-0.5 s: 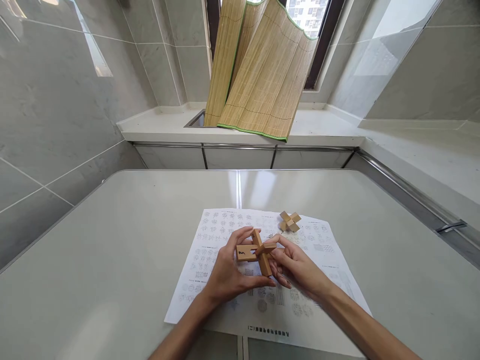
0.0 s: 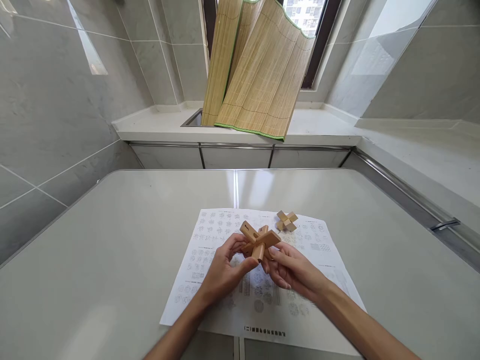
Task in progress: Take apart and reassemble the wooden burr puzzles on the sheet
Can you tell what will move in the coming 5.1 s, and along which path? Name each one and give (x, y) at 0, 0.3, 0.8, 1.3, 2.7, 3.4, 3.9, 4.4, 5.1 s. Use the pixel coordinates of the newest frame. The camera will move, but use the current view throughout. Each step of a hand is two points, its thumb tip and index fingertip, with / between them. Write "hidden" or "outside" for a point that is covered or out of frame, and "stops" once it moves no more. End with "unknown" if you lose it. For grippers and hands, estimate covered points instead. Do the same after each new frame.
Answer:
flat notched wooden puzzle slat: (266, 240) (261, 240) (260, 240) (257, 238) (197, 223) stops
flat notched wooden puzzle slat: (253, 237) (251, 235) (249, 234) (256, 223) (248, 249) (254, 246) (254, 245) (255, 249) (243, 246)
flat slotted wooden puzzle slat: (259, 247) (256, 247) (255, 248) (268, 230) (256, 254) (267, 249) (269, 249) (274, 254) (264, 258)
left hand: (260, 257)/(254, 247) (252, 248)/(253, 248) (249, 247)/(251, 248) (244, 239)/(246, 247) (239, 236)/(244, 243) (242, 238)/(245, 240) (240, 237)/(243, 239) (244, 240)/(245, 244) (242, 248)/(239, 244)
right hand: (268, 248)/(265, 258) (266, 248)/(259, 266) (265, 248)/(263, 267) (270, 237)/(272, 259) (263, 251)/(261, 264) (269, 245)/(261, 241) (268, 245)/(262, 240) (273, 249)/(267, 243) (266, 253)/(262, 241)

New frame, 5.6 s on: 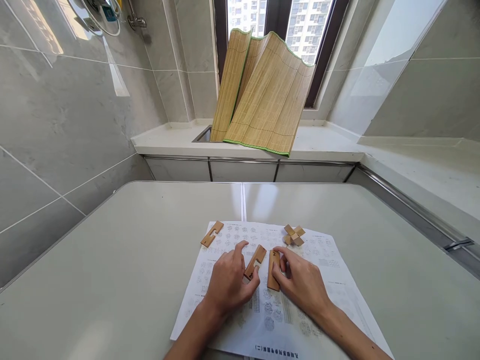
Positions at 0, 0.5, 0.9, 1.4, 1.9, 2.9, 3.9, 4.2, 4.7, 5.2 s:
flat notched wooden puzzle slat: (212, 233) (212, 233) (212, 233) (215, 226) (217, 223) (212, 224) stops
flat notched wooden puzzle slat: (255, 261) (247, 250) (229, 241) (219, 231) stops
flat slotted wooden puzzle slat: (275, 270) (252, 260) (236, 245) (224, 236) stops
small chunky wooden burr puzzle: (294, 235) (294, 235) (294, 235) (294, 235) (294, 235) (295, 230) (278, 234) (264, 250) (256, 264) (257, 263)
left hand: (256, 269)/(251, 247) (253, 264)/(253, 246) (234, 247)/(221, 227) (224, 238)/(211, 223) (224, 239)/(216, 221) (247, 258)/(252, 252) (252, 260)/(257, 260) (262, 266)/(256, 238) (270, 283)/(256, 259) (272, 278)/(253, 266)
right hand: (277, 263)/(274, 254) (268, 270)/(261, 258) (270, 270)/(262, 260) (272, 269)/(264, 259) (286, 247)/(287, 236) (301, 236)/(304, 227) (283, 241)/(282, 238) (274, 256)/(274, 252) (267, 275)/(265, 269) (265, 268)/(261, 264)

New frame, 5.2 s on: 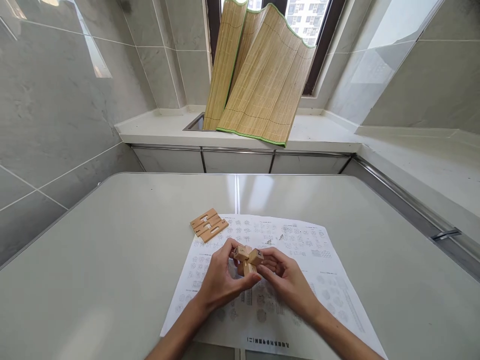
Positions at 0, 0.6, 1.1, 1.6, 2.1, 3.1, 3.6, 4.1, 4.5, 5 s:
small chunky wooden burr puzzle: (248, 259) (254, 266) (237, 247) (251, 258) (256, 256) (257, 266) (212, 267) (191, 253) stops
left hand: (263, 274)/(244, 261) (268, 282)/(248, 266) (244, 253)/(236, 241) (260, 279)/(250, 251) (242, 267)/(238, 242) (265, 283)/(263, 249) (223, 278)/(212, 246) (203, 255)/(188, 238) (192, 238)/(176, 224) (183, 219)/(184, 225)
right hand: (256, 264)/(253, 259) (254, 275)/(251, 255) (255, 275)/(258, 236) (261, 264)/(256, 261) (286, 239)/(279, 252) (268, 251)/(261, 252) (267, 256)/(261, 254) (266, 258)/(259, 256) (265, 259)/(260, 260) (263, 258)/(258, 261)

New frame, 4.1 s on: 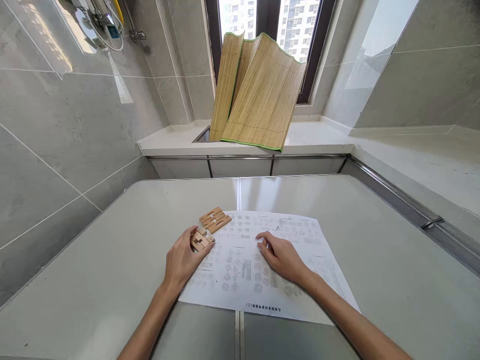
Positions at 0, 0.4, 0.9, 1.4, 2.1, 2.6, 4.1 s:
flat notched wooden puzzle slat: (210, 215) (210, 215) (210, 215) (211, 214) (243, 225) (245, 224) (241, 225)
flat notched wooden puzzle slat: (215, 220) (215, 220) (215, 220) (215, 220) (248, 232) (251, 230) (263, 240)
flat slotted wooden puzzle slat: (220, 224) (220, 224) (220, 224) (219, 223) (255, 238) (261, 237) (273, 228)
left hand: (210, 242)/(198, 229) (201, 227)/(189, 217) (194, 214)/(195, 219) (216, 227)/(209, 213) (252, 235)/(245, 223) (246, 234)/(246, 229) (258, 236)/(261, 248)
right hand: (261, 243)/(257, 243) (261, 244)/(258, 246) (259, 243)/(256, 247) (259, 242)/(255, 247) (259, 244)/(260, 228) (258, 245)/(264, 223) (284, 237)/(266, 217)

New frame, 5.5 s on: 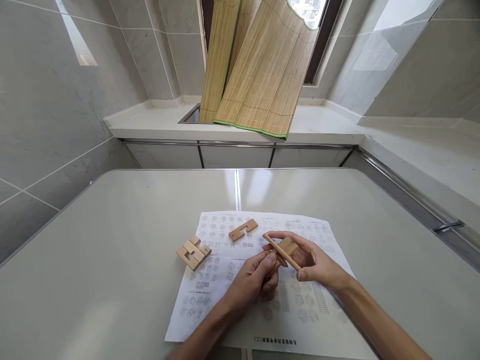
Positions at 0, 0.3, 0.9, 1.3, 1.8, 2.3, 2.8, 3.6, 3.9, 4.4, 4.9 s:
flat notched wooden puzzle slat: (243, 230) (243, 230) (243, 230) (240, 232) (256, 242) (295, 227) (292, 237) (286, 232) (280, 237) (276, 240) (273, 238)
flat notched wooden puzzle slat: (280, 256) (279, 255) (260, 240) (222, 225) (224, 228) (245, 234) (251, 235) (255, 239) (260, 243) (264, 253) (265, 251)
flat slotted wooden puzzle slat: (283, 253) (281, 253) (261, 238) (221, 222) (223, 225) (245, 231) (251, 233) (255, 235) (260, 239) stops
left hand: (276, 255)/(278, 274) (275, 256)/(276, 275) (256, 242)/(256, 262) (220, 226)/(230, 229) (223, 228)/(234, 230) (245, 238)/(255, 242) (252, 239)/(261, 244) (256, 242)/(264, 245) (262, 248)/(272, 250) (266, 249)/(270, 265) (264, 246)/(269, 262)
right hand: (299, 285)/(270, 237) (299, 282)/(269, 237) (295, 246)/(275, 228) (251, 243)/(240, 231) (258, 246)/(260, 250) (296, 228)/(291, 227) (293, 232)/(286, 238) (292, 234)/(281, 236) (289, 241)/(273, 227) (288, 246)/(270, 234) (290, 244)/(275, 235)

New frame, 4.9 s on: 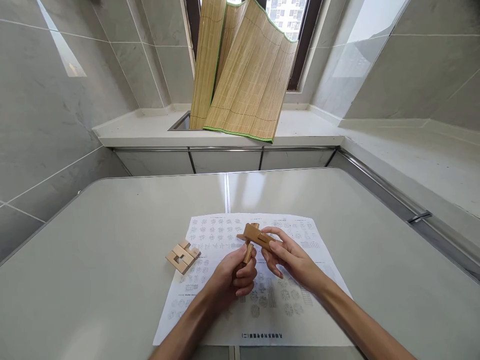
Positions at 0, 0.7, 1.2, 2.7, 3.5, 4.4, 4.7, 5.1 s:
flat notched wooden puzzle slat: (259, 237) (250, 244) (271, 219) (303, 215) stops
flat notched wooden puzzle slat: (250, 249) (256, 248) (271, 220) (303, 215) stops
flat slotted wooden puzzle slat: (244, 238) (258, 247) (271, 220) (303, 215) stops
small chunky wooden burr puzzle: (183, 257) (183, 257) (183, 257) (241, 253) (250, 254) (250, 254) (250, 256) (254, 259)
left hand: (249, 245)/(254, 259) (251, 254)/(252, 275) (242, 238)/(249, 267) (252, 264)/(242, 238) (250, 266)/(237, 235) (262, 274)/(249, 240) (262, 276)/(249, 240) (266, 283)/(256, 245)
right hand: (272, 241)/(260, 233) (265, 252)/(256, 259) (280, 225)/(276, 236) (274, 231)/(276, 239) (261, 271)/(265, 264) (261, 252)/(264, 254) (261, 255)/(267, 257) (264, 248)/(271, 254)

